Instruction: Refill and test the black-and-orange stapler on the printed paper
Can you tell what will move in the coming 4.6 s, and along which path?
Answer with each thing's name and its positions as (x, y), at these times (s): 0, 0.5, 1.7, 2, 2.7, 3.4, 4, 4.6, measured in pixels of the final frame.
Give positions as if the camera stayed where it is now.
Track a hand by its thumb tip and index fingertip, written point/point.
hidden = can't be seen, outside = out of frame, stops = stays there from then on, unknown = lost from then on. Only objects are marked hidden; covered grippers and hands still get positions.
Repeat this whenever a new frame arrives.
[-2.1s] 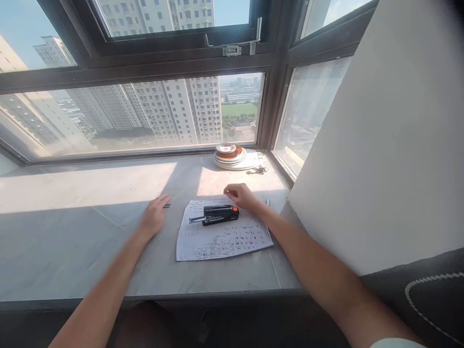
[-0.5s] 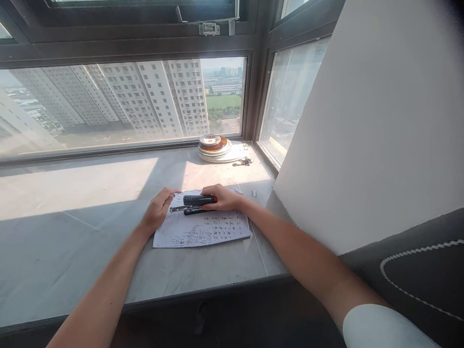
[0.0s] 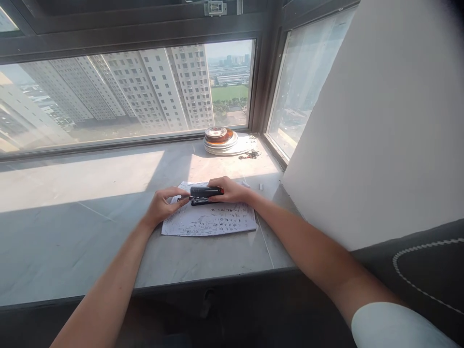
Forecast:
black-and-orange stapler: (207, 195) (206, 195) (204, 196) (200, 205) (216, 172) (225, 168) (264, 206) (266, 214)
right hand: (209, 201)/(211, 196) (208, 201)/(211, 196) (206, 201)/(206, 197) (201, 212)/(200, 205) (218, 178)/(219, 175) (226, 171)/(224, 167) (267, 209)/(262, 203) (263, 218)/(260, 213)

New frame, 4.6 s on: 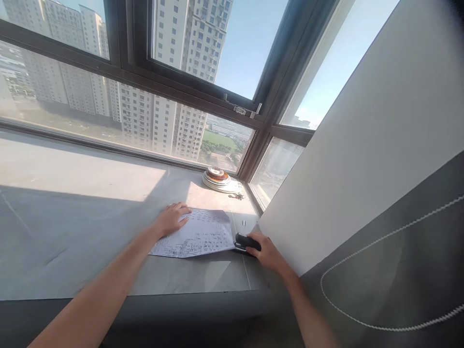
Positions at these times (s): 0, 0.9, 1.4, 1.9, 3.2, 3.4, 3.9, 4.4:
black-and-orange stapler: (248, 244) (238, 246) (235, 245) (238, 243) (229, 239) stops
printed paper sheets: (196, 233) (196, 233) (196, 233) (196, 233) (196, 233) (196, 233) (104, 258) (114, 255)
right hand: (247, 246)/(244, 242) (236, 227)/(239, 243) (236, 231)/(236, 244) (233, 233)/(232, 238) (244, 224)/(240, 220) (225, 227)/(225, 219) (147, 222)/(150, 211) (155, 226)/(159, 209)

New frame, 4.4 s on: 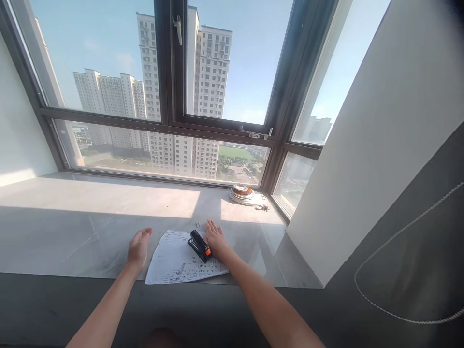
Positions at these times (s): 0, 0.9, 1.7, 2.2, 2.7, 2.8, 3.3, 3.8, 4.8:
black-and-orange stapler: (200, 246) (200, 246) (243, 248) (240, 247) (239, 244) (237, 247) (239, 245) (239, 245) (215, 242)
printed paper sheets: (183, 258) (230, 259) (244, 261) stops
left hand: (150, 232)/(152, 231) (210, 250)/(212, 241) (209, 247)/(211, 240) (216, 252)/(219, 242) (222, 249)/(225, 242) (223, 249)/(227, 242) (220, 240)/(224, 236) (215, 231)/(218, 231) (213, 232)/(212, 232)
right hand: (205, 236)/(204, 223) (246, 239)/(243, 232) (244, 252)/(245, 249) (250, 253)/(246, 243) (263, 243)/(259, 244) (258, 245)/(254, 245) (254, 242)/(250, 242) (252, 239)/(251, 236) (229, 247)/(221, 245)

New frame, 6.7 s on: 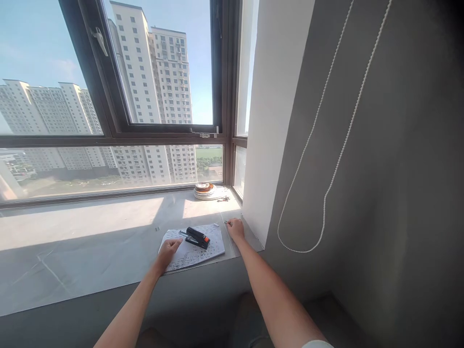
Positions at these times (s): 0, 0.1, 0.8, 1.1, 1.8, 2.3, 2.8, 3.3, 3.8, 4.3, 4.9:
strip of staples: (157, 229) (157, 229) (157, 229) (160, 232) hidden hidden (181, 241) (181, 241) hidden hidden hidden
left hand: (183, 240)/(174, 252) (184, 239)/(174, 252) (156, 231)/(160, 227) (157, 237)/(162, 233) (155, 239)/(160, 237) (155, 236)/(159, 235) (181, 239)/(183, 237) (185, 242)/(185, 240) (184, 243)/(185, 240) (181, 243)/(179, 239) (184, 241)/(183, 236)
right hand: (230, 225)/(228, 224) (232, 226)/(230, 224) (231, 234)/(229, 235) (231, 234)/(229, 236) (198, 241)/(202, 233) (200, 242)/(198, 236) stops

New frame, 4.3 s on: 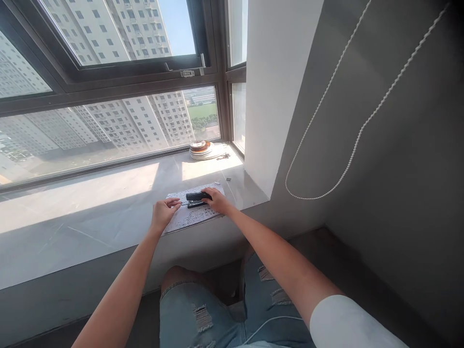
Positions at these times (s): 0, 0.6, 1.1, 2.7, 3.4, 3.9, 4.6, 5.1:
black-and-orange stapler: (199, 199) (199, 200) (213, 200) (200, 200) stops
printed paper sheets: (194, 208) (194, 208) (194, 208) (156, 226) (196, 208) stops
strip of staples: (228, 180) (228, 180) (228, 180) (169, 192) stops
left hand: (183, 204)/(180, 201) (185, 202)/(183, 198) (138, 220)/(136, 215) (110, 227)/(115, 223) (180, 212)/(184, 204) stops
right hand: (202, 199)/(199, 193) (201, 201)/(198, 194) (216, 202)/(212, 195) (180, 198)/(172, 189) (212, 186)/(207, 182) (211, 186)/(209, 187) stops

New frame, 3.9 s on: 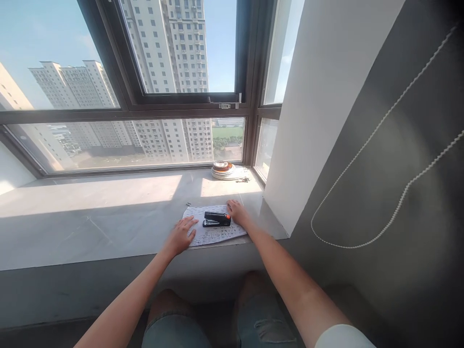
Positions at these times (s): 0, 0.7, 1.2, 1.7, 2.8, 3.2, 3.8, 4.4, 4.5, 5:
black-and-orange stapler: (217, 219) (217, 219) (217, 219) (217, 219) (217, 219) (210, 219) (253, 211) (244, 217) (249, 216) (251, 218)
right hand: (228, 207)/(226, 208) (230, 206)/(227, 207) (230, 206)/(227, 207) (230, 206)/(227, 207) (229, 203)/(226, 202) (207, 222)/(204, 213) (253, 212)/(247, 205) (243, 219)/(236, 210) (246, 219)/(239, 210) (242, 220)/(244, 215)

